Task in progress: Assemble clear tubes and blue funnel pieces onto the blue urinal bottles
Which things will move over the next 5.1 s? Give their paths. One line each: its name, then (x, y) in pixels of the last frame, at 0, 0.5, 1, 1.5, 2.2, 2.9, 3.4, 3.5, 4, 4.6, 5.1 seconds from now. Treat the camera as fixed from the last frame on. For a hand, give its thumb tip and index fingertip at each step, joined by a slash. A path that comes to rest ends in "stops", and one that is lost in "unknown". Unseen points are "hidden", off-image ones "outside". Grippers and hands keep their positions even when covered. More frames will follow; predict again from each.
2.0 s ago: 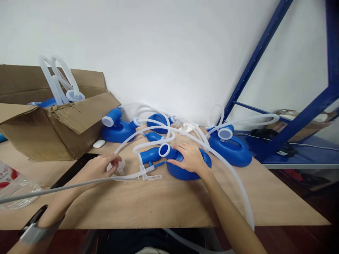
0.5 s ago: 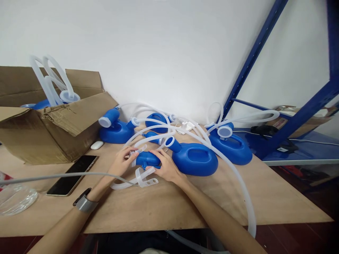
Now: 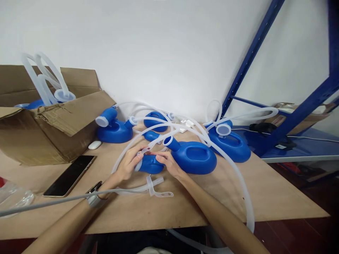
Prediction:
blue funnel piece with handle: (151, 164) (157, 172) (152, 165) (152, 170) (152, 171) (153, 172) (153, 171) (153, 171) (152, 171) (154, 171) (155, 169)
clear cap with strap: (139, 162) (143, 172) (137, 163) (140, 171) (139, 171) (140, 173) (140, 173) (140, 173) (140, 173) (141, 173) (143, 168)
left hand: (142, 154)/(148, 149) (152, 181)/(157, 153) (143, 163)/(149, 151) (146, 170)/(152, 162) (145, 168)/(152, 161) (146, 173)/(153, 163) (147, 172)/(154, 163) (146, 172)/(154, 162) (146, 171)/(153, 161) (147, 170)/(154, 164) (153, 163)/(153, 162)
right hand: (153, 156)/(146, 156) (158, 155)/(151, 160) (157, 150)/(152, 148) (153, 155)/(150, 154) (155, 163)/(152, 159) (154, 161)/(156, 165) (156, 158)/(156, 164) (154, 160)/(155, 165) (155, 159)/(156, 164) stops

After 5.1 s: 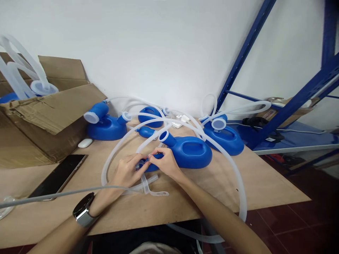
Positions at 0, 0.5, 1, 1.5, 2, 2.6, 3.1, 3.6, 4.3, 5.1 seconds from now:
blue funnel piece with handle: (150, 166) (150, 166) (149, 168) (150, 168) (149, 169) (150, 168) (149, 166) (134, 147) (127, 145) hidden
clear cap with strap: (138, 165) (135, 168) (135, 165) (136, 165) (137, 165) hidden hidden (116, 146) (110, 144) hidden
left hand: (148, 160)/(148, 159) (144, 161)/(147, 164) (145, 158)/(147, 160) (146, 156)/(151, 155) (147, 157)/(150, 157) (146, 155)/(148, 158) (145, 157)/(148, 159) (129, 141)/(126, 139) (122, 137)/(120, 138) unknown
right hand: (149, 156)/(151, 158) (148, 157)/(151, 159) (150, 158)/(155, 160) (150, 160)/(156, 161) (151, 158)/(156, 163) (151, 156)/(156, 161) (148, 154)/(155, 161) (152, 151)/(146, 144) (142, 162)/(139, 167) (143, 155)/(141, 152)

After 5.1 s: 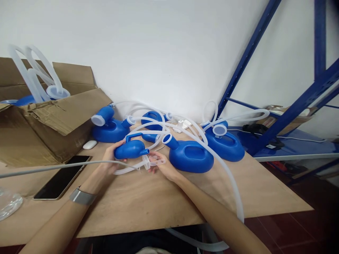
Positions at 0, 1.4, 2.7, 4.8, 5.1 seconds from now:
blue funnel piece with handle: hidden (136, 160) (145, 167) (131, 149) (135, 151)
long clear tube with lid: (189, 134) (189, 133) hidden (182, 127) (182, 127)
right hand: (147, 157)/(145, 155) (152, 191)/(149, 184) unknown

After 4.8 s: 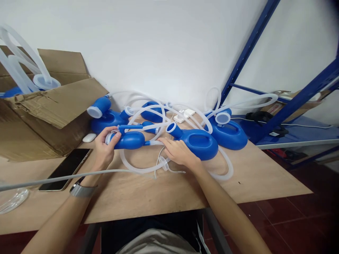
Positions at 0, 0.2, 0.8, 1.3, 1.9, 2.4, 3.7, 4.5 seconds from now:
blue funnel piece with handle: (130, 140) (134, 142) (142, 152) (139, 146) (131, 140) (134, 143) (133, 142) (135, 144)
clear cap with strap: (110, 139) (114, 142) (122, 156) (118, 147) (109, 143) (112, 145) (110, 144) (113, 146)
long clear tube with lid: (183, 116) (183, 117) (183, 118) (183, 116) (181, 150) (183, 154) stops
left hand: (120, 132)/(118, 130) (131, 140)/(125, 132) (145, 155)/(131, 143) (138, 145)/(127, 138) (121, 134)/(117, 133) (125, 137)/(121, 134) (123, 137)/(120, 133) (128, 141)/(122, 134)
right hand: (165, 147)/(158, 139) (159, 147)/(163, 141) (163, 147)/(162, 144) (159, 148)/(160, 144) (154, 144)/(153, 139) (151, 145)/(152, 154) (151, 145)/(155, 156) (151, 147)/(160, 155)

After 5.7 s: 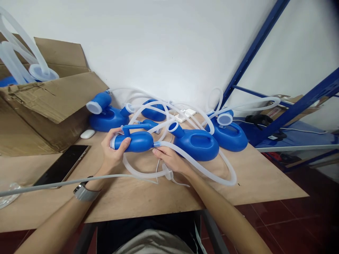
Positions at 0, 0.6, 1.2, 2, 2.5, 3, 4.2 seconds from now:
clear cap with strap: (113, 143) (116, 150) (116, 143) hidden hidden (117, 142) (114, 135)
long clear tube with lid: (183, 154) (181, 151) (185, 147) (186, 146) (188, 148) (189, 147) (209, 168)
left hand: (130, 137)/(125, 132) (135, 145)/(126, 136) (131, 136)/(127, 134) unknown
right hand: (152, 148)/(160, 157) (153, 143)/(157, 153) (156, 144)/(158, 155) (155, 146)/(152, 150) (155, 144)/(153, 150) (157, 142)/(153, 150) (156, 161)/(151, 155)

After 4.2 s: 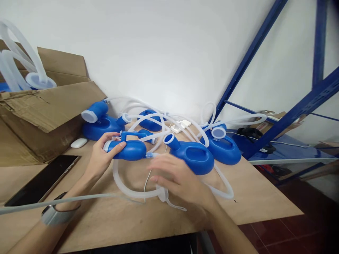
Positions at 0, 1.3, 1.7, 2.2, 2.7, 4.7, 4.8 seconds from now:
clear cap with strap: (107, 147) hidden (108, 137) (112, 134) (102, 147) hidden (108, 148)
long clear tube with lid: (204, 184) (184, 193) (185, 199) (185, 199) (186, 199) (214, 198) (214, 199)
right hand: (149, 177)/(145, 170) (153, 155)/(151, 170) (151, 158)/(150, 171) (151, 157)/(151, 171) (152, 158)/(153, 173) (153, 164)/(154, 163) (153, 168)/(151, 161)

